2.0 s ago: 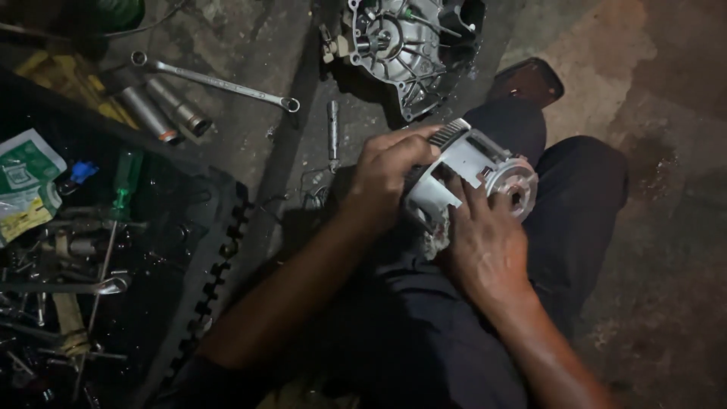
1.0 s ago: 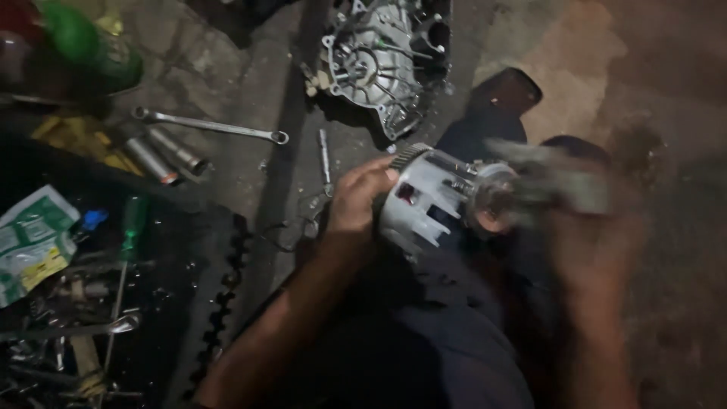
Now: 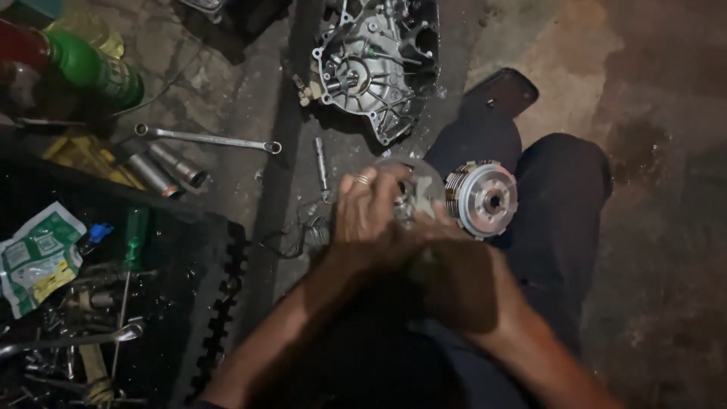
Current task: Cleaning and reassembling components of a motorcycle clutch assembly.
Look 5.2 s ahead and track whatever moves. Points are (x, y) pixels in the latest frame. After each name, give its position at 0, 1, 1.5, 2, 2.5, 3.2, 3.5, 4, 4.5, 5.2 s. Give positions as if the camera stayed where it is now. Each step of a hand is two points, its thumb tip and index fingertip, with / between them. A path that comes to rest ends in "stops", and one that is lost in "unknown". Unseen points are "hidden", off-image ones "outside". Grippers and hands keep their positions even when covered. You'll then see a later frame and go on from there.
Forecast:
metal clutch basket with ring gear: (416, 195) (405, 209) (427, 239) (498, 248) (450, 233) (449, 214) (510, 222) (496, 213) (484, 221) (555, 187)
dirty off-white cotton rag: (427, 222) (464, 296) (439, 178) (500, 201) (368, 153) (494, 203) (432, 249) (437, 165) (439, 183) (440, 251)
left hand: (435, 227)/(400, 177) (436, 270)/(409, 177) (417, 224)/(404, 189) (488, 258)/(478, 236) (365, 186)/(354, 183) (503, 322)/(521, 307) (422, 229)/(430, 225) (455, 236)/(465, 198) (452, 213)/(463, 179) (443, 254)/(437, 240)
right hand: (424, 259)/(422, 229) (497, 296)/(493, 270) (464, 228)/(460, 190) (536, 219)/(507, 198) (516, 241)/(483, 230) (566, 231)/(505, 210) (589, 232)/(530, 210) (559, 224)/(510, 189) (535, 228)/(499, 213) (647, 210)/(595, 167)

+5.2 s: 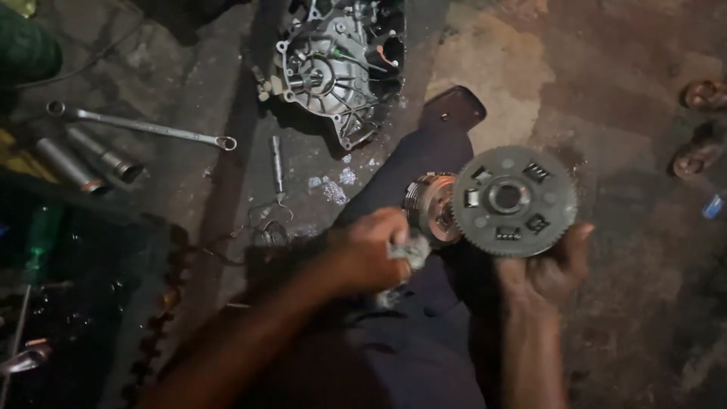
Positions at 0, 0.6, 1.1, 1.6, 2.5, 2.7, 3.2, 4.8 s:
metal clutch basket with ring gear: (513, 201) (496, 226) (461, 202) (428, 186) (368, 166) (332, 144) (341, 147) (345, 169)
dirty off-white cotton rag: (406, 259) (397, 276) (397, 276) (397, 276) (397, 276) (372, 272) (408, 202) (380, 179)
left hand: (409, 263)/(402, 248) (425, 258)/(418, 229) (400, 200)/(438, 200) (377, 174)/(412, 170) (295, 135)/(359, 131) (248, 132)/(321, 113) (275, 144)/(314, 132) (343, 167)/(360, 205)
right hand: (592, 226)/(547, 184) (578, 238)/(527, 204) (522, 197)/(482, 162) (441, 239)/(515, 162) (393, 273)/(402, 229) (376, 299)/(361, 270) (434, 230)/(437, 213) (367, 120)/(364, 97)

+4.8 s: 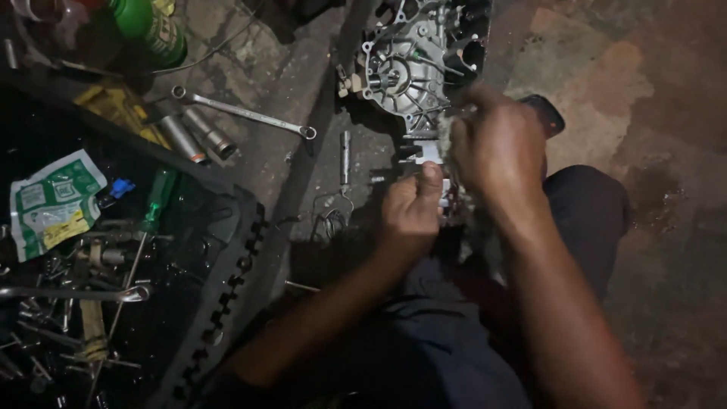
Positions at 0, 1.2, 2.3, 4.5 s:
metal clutch basket with ring gear: (429, 168) hidden (426, 148) (427, 160)
dirty off-white cotton rag: (463, 182) (416, 154) (467, 185) (458, 126)
left hand: (430, 166)/(438, 205) (396, 152)/(420, 164) (372, 127)/(410, 119) (375, 186)/(393, 160)
right hand: (461, 123)/(462, 101) (427, 166)/(427, 149) (474, 213)/(495, 182) (498, 168)/(495, 152)

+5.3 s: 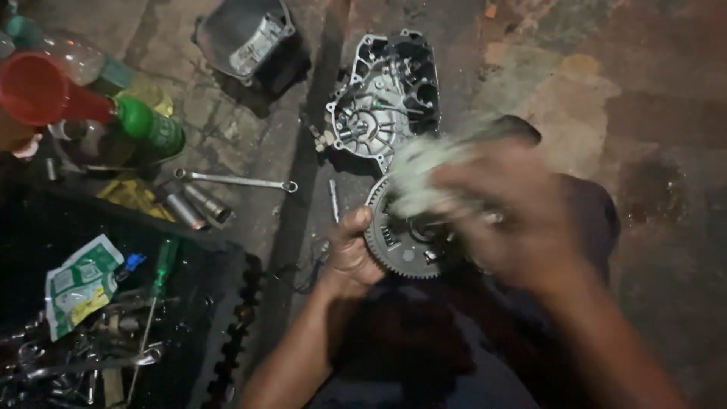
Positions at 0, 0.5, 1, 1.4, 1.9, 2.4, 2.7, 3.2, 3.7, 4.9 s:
metal clutch basket with ring gear: (411, 229) (400, 204) (398, 210) (420, 223) (414, 207) (413, 219) (401, 202) (396, 193) (393, 202) (397, 208)
dirty off-white cotton rag: (432, 176) (464, 201) (451, 234) (454, 230) (452, 224) (486, 263) (405, 224) (414, 222) (474, 236) (426, 217)
left hand: (363, 212)/(407, 195) (392, 209)/(404, 219) (386, 208)/(400, 223) (388, 197)/(425, 198) (425, 247)/(408, 254) (381, 220)/(397, 222) (378, 207)/(402, 209) (375, 204)/(401, 203) (338, 184)/(384, 174) (348, 203)/(376, 204)
right hand: (453, 196)/(456, 171) (452, 210)/(454, 199) (454, 261)/(444, 234) (458, 274)/(441, 254) (453, 216)/(448, 207) (477, 230)/(475, 222) (408, 228)/(413, 208) (420, 198)/(427, 177) (483, 233)/(476, 220) (427, 241)/(424, 229)

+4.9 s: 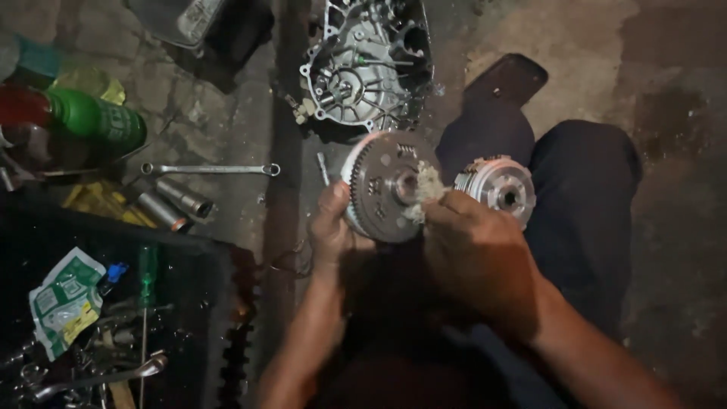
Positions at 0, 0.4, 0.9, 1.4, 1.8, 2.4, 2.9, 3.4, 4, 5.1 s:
metal clutch basket with ring gear: (392, 186) (386, 185) (389, 173) (365, 164) (545, 235) (607, 258) (642, 252) (672, 277) (493, 210) (480, 214)
silver clutch hub with plate stack: (498, 192) (498, 192) (498, 192) (498, 192) (498, 192) (498, 205) (517, 195) (466, 185) (468, 214) (458, 217)
dirty off-white cotton rag: (426, 191) (472, 197) (435, 180) (405, 273) (440, 285) stops
left hand: (337, 187)/(368, 183) (317, 178)/(374, 153) (333, 164)/(371, 147) (303, 146)/(346, 133) (514, 133)/(554, 183) (514, 203)/(476, 196) (529, 226)/(506, 178) (378, 150)/(465, 125) (433, 164)/(494, 163) (431, 165)/(494, 166)
right hand: (429, 228)/(424, 214) (471, 223)/(478, 191) (425, 199)/(432, 188) (445, 296)/(433, 271) (519, 324)/(605, 171) (605, 287)/(662, 210) (665, 273)/(693, 213) (709, 320)/outside (489, 260)/(502, 159) (474, 259)/(496, 164)

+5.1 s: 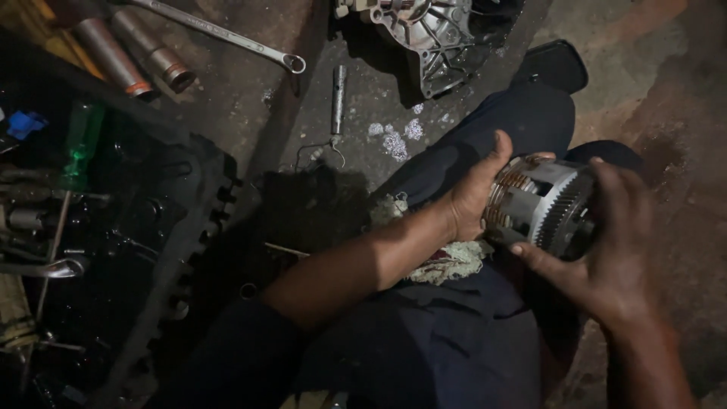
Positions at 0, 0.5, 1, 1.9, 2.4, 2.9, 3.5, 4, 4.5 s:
metal clutch basket with ring gear: (548, 209) (537, 204) (530, 195) (529, 190) (556, 215) (539, 199) (570, 192) (569, 215) hidden
silver clutch hub with plate stack: (503, 200) (501, 196) (496, 188) (499, 185) hidden hidden hidden hidden hidden
dirty off-white cotton rag: (443, 259) (443, 259) (443, 259) (443, 259) (443, 259) (443, 259) (454, 256) (506, 307) (645, 224)
left hand: (494, 131)/(556, 157) (493, 130)/(559, 155) (484, 126)/(558, 150) (475, 127)/(549, 141) (524, 145)/(576, 161) (534, 181)/(522, 159) (583, 178)/(554, 156) (586, 211)/(549, 159) (631, 134)/(710, 145)
right hand: (517, 253)/(597, 161) (506, 242)/(585, 157) (498, 223)/(578, 151) (504, 211)/(581, 142) (588, 236)/(602, 190) (570, 243)/(611, 205) (483, 294)/(483, 261) (527, 339)/(518, 304) (609, 286)/(672, 215)

